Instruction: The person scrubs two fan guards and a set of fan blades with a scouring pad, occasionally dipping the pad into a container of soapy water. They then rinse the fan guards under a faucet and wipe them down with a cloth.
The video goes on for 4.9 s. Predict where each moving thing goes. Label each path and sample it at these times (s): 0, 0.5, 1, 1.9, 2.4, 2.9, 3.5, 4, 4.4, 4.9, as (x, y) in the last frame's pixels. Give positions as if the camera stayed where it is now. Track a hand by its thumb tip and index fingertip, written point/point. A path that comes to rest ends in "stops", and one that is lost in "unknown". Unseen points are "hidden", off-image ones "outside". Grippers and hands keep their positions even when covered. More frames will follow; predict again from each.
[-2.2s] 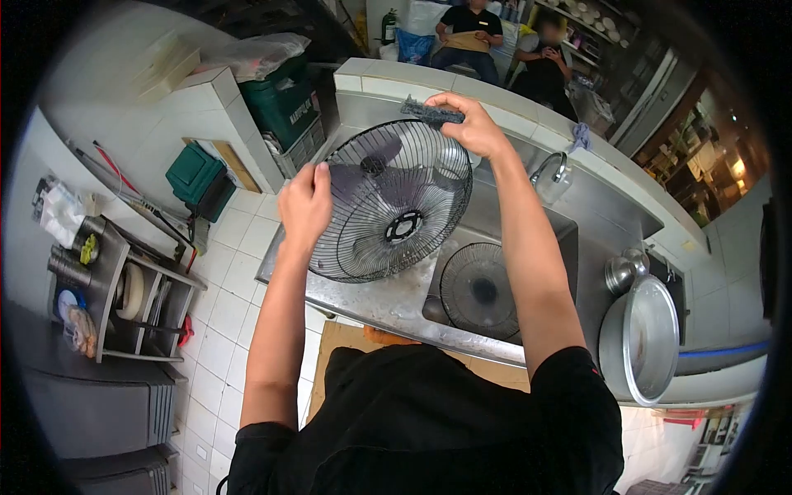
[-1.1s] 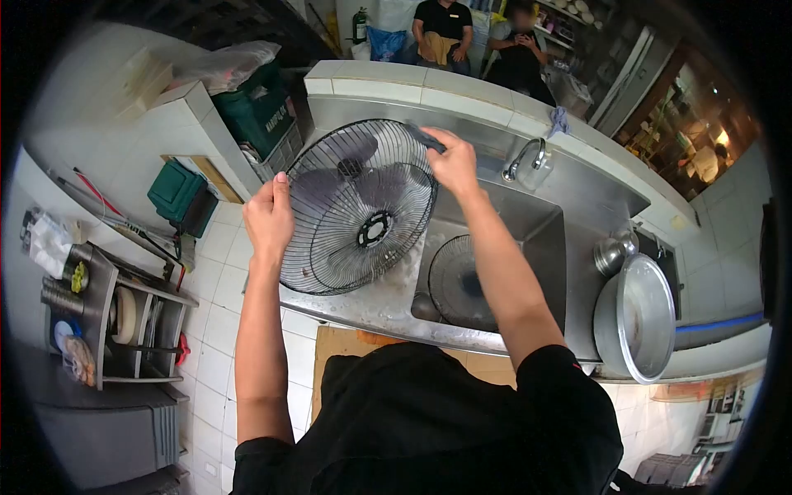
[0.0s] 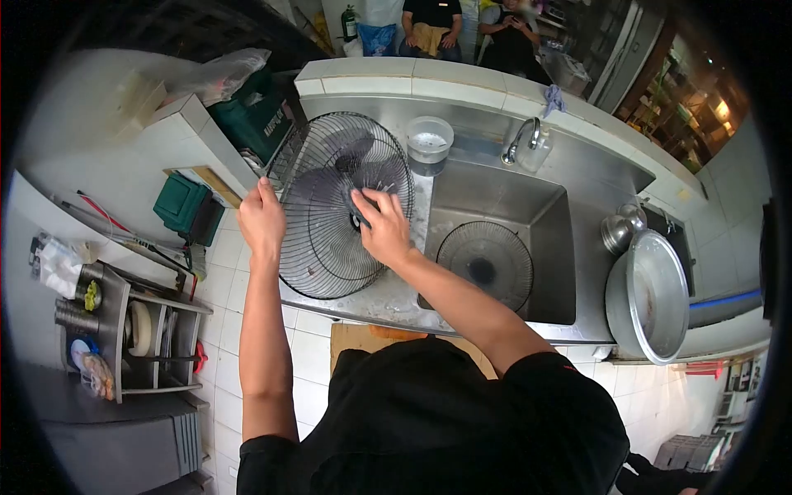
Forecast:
black wire fan guard: (339, 205) (346, 205) (338, 209) (342, 206) (338, 204) (337, 195) (335, 199) (344, 200) (355, 190) (357, 199)
dark green scouring pad: (363, 205) (313, 191) (352, 214) (332, 224) (341, 214) (348, 207) (346, 211) (435, 129) (428, 131) (418, 133)
left hand: (264, 173)/(270, 196) (271, 170)/(276, 191) (268, 170)/(277, 192) (269, 165)/(278, 187) (270, 161)/(279, 182) (276, 146)/(283, 167) (265, 163)/(270, 184) (303, 162)/(276, 153) (293, 157)/(279, 184) (283, 156)/(275, 185)
right hand: (363, 221)/(350, 189) (333, 215)/(310, 185) (360, 227)/(338, 201) (343, 234)/(317, 220) (349, 230)/(331, 202) (360, 221)/(342, 194) (361, 223)/(343, 198) (437, 135)/(439, 122) (419, 143)/(418, 138) (421, 141)/(407, 121)

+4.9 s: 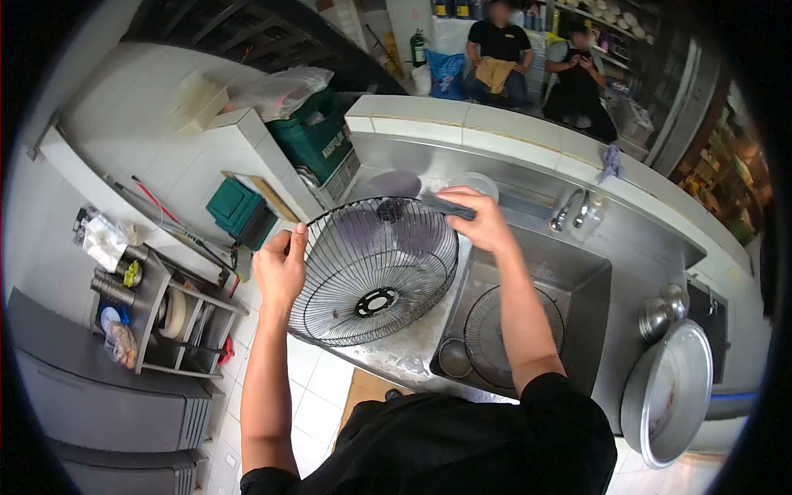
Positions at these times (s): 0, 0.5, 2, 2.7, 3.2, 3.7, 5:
black wire fan guard: (374, 273) (367, 283) (354, 254) (346, 254) (342, 260) (341, 265) (347, 259)
dark green scouring pad: (449, 207) (432, 206) (333, 219) (356, 233) (365, 253) (434, 206) (368, 246)
left hand: (303, 223)/(297, 247) (308, 224)/(304, 243) (306, 197)/(309, 214) (286, 203)/(293, 221) (274, 218)/(284, 234) (262, 241)/(274, 259) (292, 189)/(289, 202)
right hand: (452, 215)/(439, 192) (439, 218)/(425, 194) (347, 242)/(326, 203) (356, 253)/(350, 216) (375, 266)/(358, 237) (441, 218)/(437, 193) (371, 261)/(353, 242)

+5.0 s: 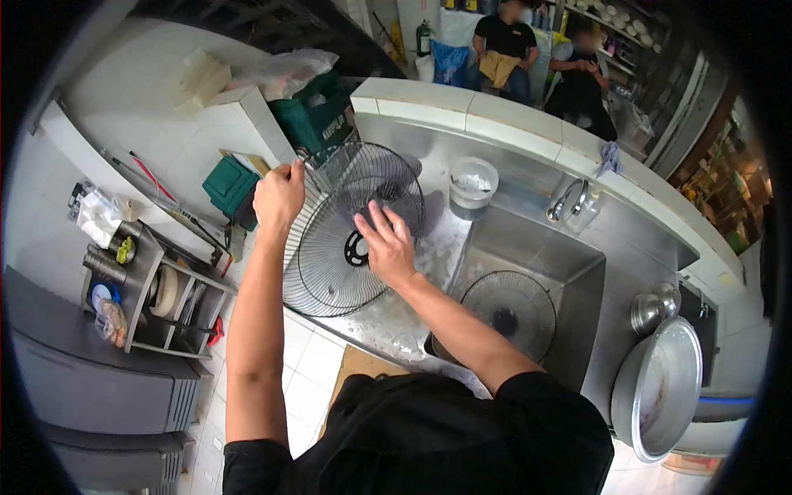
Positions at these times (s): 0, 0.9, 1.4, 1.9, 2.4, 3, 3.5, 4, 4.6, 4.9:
black wire fan guard: (349, 230) (343, 234) (349, 234) (349, 238) (347, 235) (356, 235) (357, 245) (355, 250) (360, 246) (357, 239)
dark green scouring pad: (370, 218) (364, 231) (378, 211) (388, 218) (459, 161) (454, 160) (429, 178) (418, 173) (378, 239) (378, 245)
left hand: (299, 157)/(293, 171) (289, 164)/(287, 175) (296, 168)/(294, 177) (291, 169)/(290, 179) (280, 183)/(276, 203) (296, 181)/(299, 191) (305, 178)/(298, 196) (306, 180)/(300, 197) (317, 166)/(311, 177) (310, 165)/(306, 178)
right hand: (372, 234)/(356, 213) (375, 235)/(354, 220) (385, 229)/(367, 206) (403, 230)/(378, 211) (468, 170)/(463, 156) (461, 172)/(449, 149) (429, 184)/(415, 165) (422, 183)/(411, 165) (379, 255)/(365, 232) (383, 258)/(367, 237)

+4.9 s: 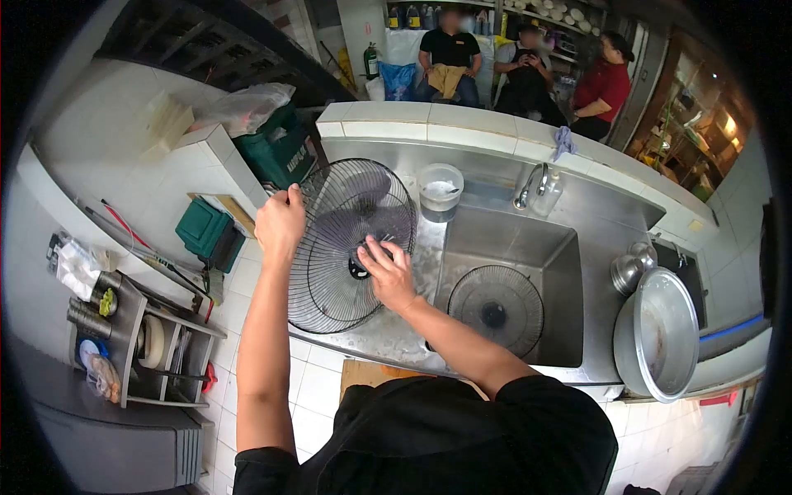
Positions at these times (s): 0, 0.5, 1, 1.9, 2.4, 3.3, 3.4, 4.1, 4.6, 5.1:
black wire fan guard: (350, 246) (349, 248) (346, 250) (347, 255) (345, 252) (368, 228) (369, 233) (352, 254) stops
dark green scouring pad: (369, 251) (355, 235) (361, 199) (372, 245) (406, 223) (431, 160) (415, 168) (369, 252) (365, 234) (325, 244)
left hand: (300, 182)/(294, 196) (290, 184)/(289, 199) (283, 191)/(283, 203) (281, 201)/(283, 218) (269, 217)/(271, 238) (316, 178)/(302, 190) (318, 175)/(303, 186) (301, 190)/(287, 199) (295, 202)/(285, 212) (293, 206)/(285, 218)
right hand: (375, 263)/(358, 245) (360, 256)/(357, 218) (368, 220)/(354, 187) (380, 252)/(364, 228) (415, 232)/(402, 215) (433, 169)/(427, 154) (420, 181)/(414, 152) (378, 263)/(363, 245) (369, 256)/(360, 227) (339, 262)/(322, 236)

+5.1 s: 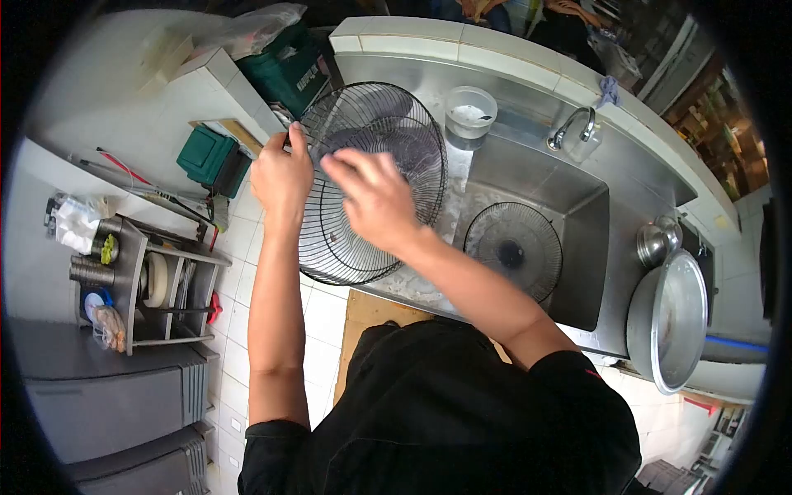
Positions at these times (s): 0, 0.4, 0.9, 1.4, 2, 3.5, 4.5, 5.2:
black wire fan guard: (369, 183) (368, 184) (368, 183) (372, 179) (367, 163) (357, 159) (363, 164) (366, 164)
dark green scouring pad: (334, 167) (392, 144) (389, 180) (382, 165) hidden (382, 162) (386, 143) (422, 159)
left hand: (297, 122)/(288, 137) (291, 126)/(283, 141) (293, 120)/(291, 132) (293, 121)/(292, 137) (263, 165)/(270, 193) (315, 83)/(304, 88) (328, 79)/(318, 87) (332, 80)/(320, 89)
right hand: (352, 189)/(331, 157) (396, 168)/(384, 131) (406, 186)/(388, 159) (395, 192)/(373, 162) (475, 95)/(468, 89) (400, 165)/(381, 149) (402, 165)/(375, 153) (414, 172)/(416, 140)

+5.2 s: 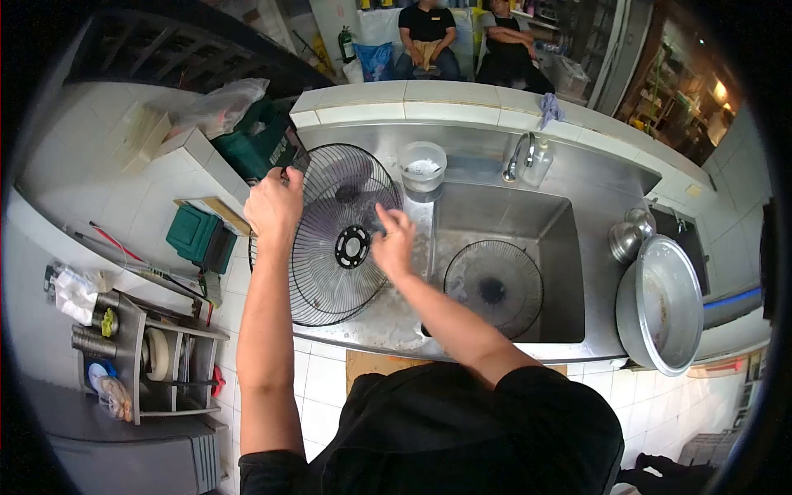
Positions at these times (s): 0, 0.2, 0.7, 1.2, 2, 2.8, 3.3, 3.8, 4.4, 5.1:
black wire fan guard: (329, 234) (330, 233) (334, 236) (334, 243) (324, 234) (325, 225) (325, 233) (315, 241) (323, 241) (327, 241)
dark green scouring pad: (380, 220) (348, 244) (374, 207) (358, 223) (419, 145) (353, 137) (294, 181) (359, 183) (329, 238) (377, 244)
left hand: (289, 166)/(282, 173) (288, 169)/(280, 177) (286, 175)/(277, 179) (271, 185)/(265, 191) (236, 242)/(245, 252) (265, 182)/(266, 200) (275, 179)/(274, 196) (264, 186)/(266, 203) (262, 180)/(260, 193) (265, 177)/(262, 189)
right hand: (376, 233)/(371, 205) (360, 255)/(343, 230) (381, 220)/(370, 194) (372, 234)/(353, 215) (426, 150)/(426, 137) (366, 143)/(345, 129) (320, 188)/(296, 178) (358, 200)/(340, 174) (334, 250)/(316, 226) (378, 258)/(372, 231)

